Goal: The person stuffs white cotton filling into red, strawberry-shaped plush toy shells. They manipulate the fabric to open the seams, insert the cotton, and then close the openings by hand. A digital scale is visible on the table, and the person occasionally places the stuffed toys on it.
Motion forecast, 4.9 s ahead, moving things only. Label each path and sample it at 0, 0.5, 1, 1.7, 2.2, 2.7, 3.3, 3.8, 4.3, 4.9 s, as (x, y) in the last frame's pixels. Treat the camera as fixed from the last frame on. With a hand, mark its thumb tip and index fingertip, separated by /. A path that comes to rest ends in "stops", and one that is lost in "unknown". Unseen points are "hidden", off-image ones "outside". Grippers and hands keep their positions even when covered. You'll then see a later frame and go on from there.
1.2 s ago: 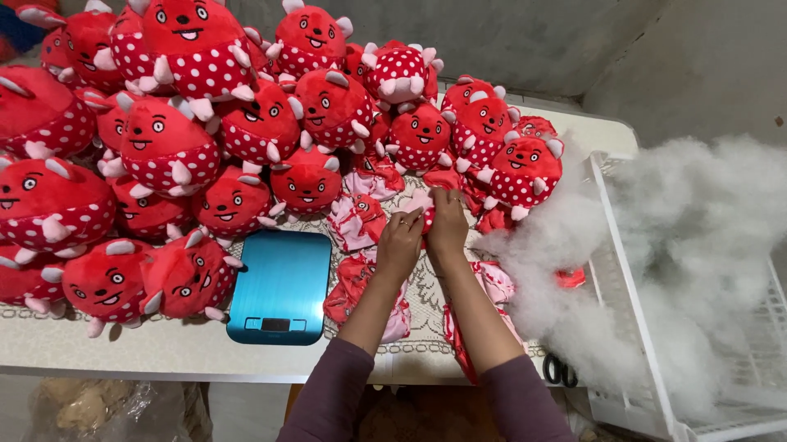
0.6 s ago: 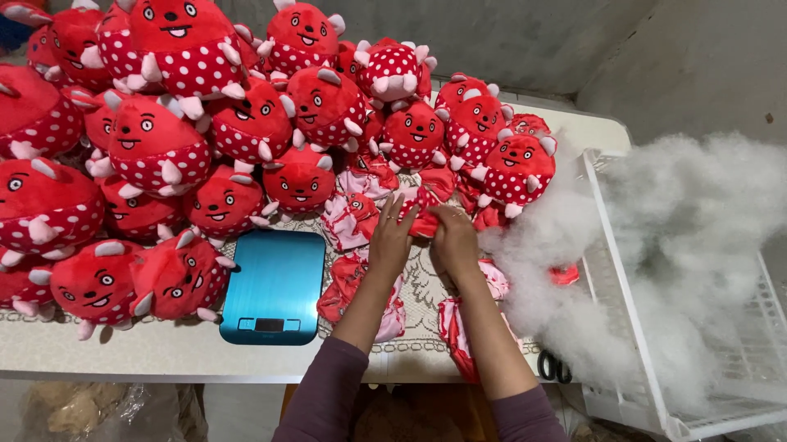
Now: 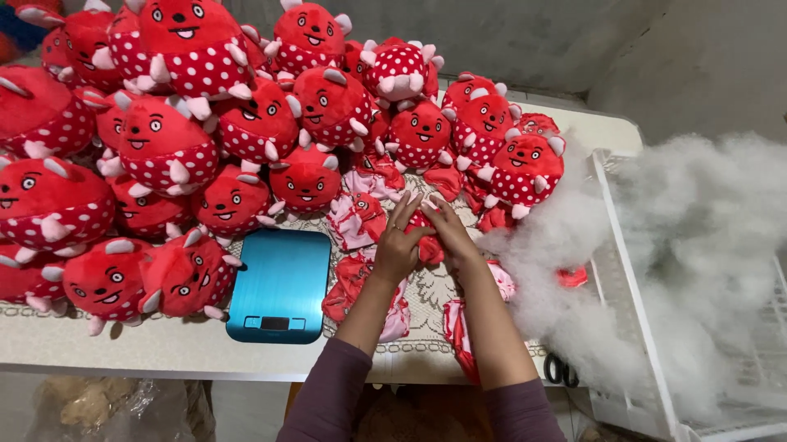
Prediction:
unstuffed red and pink polka-dot plush shell: (425, 231) (430, 215) (403, 218) (420, 227) (426, 235) (425, 235) (424, 236) (427, 228) (422, 226) (425, 220)
left hand: (428, 227)/(435, 230) (427, 223)/(422, 226) (403, 216)/(398, 210) (407, 225)/(411, 214) (424, 228)/(423, 229) (418, 227)/(418, 224) (415, 227)/(415, 228) (411, 222)/(406, 224) (418, 223)/(413, 226) (418, 233)/(420, 208)
right hand: (421, 203)/(430, 198) (417, 208)/(443, 182) (414, 255)/(410, 219) (421, 228)/(426, 219) (431, 224)/(435, 229) (427, 226)/(432, 232) (424, 229)/(425, 225) (425, 227)/(437, 227) (422, 227)/(431, 216) (428, 223)/(429, 218)

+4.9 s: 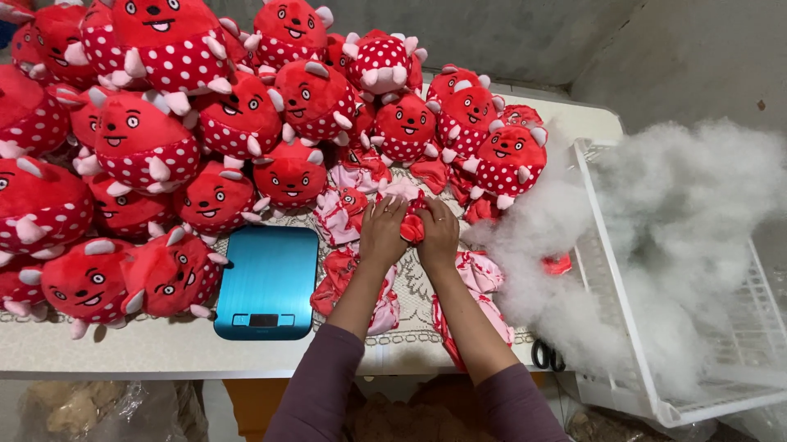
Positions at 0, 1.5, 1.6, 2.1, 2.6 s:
small tuft of white cotton filling: hidden (460, 228) (458, 226) (431, 211) hidden
left hand: (406, 227)/(407, 202) (451, 227)/(458, 215) (445, 225)/(451, 217) (431, 221)/(423, 206) (434, 232)/(403, 196)
right hand: (415, 217)/(416, 212) (464, 231)/(462, 218) (464, 230)/(463, 220) (443, 219)/(450, 196) (425, 215)/(425, 207)

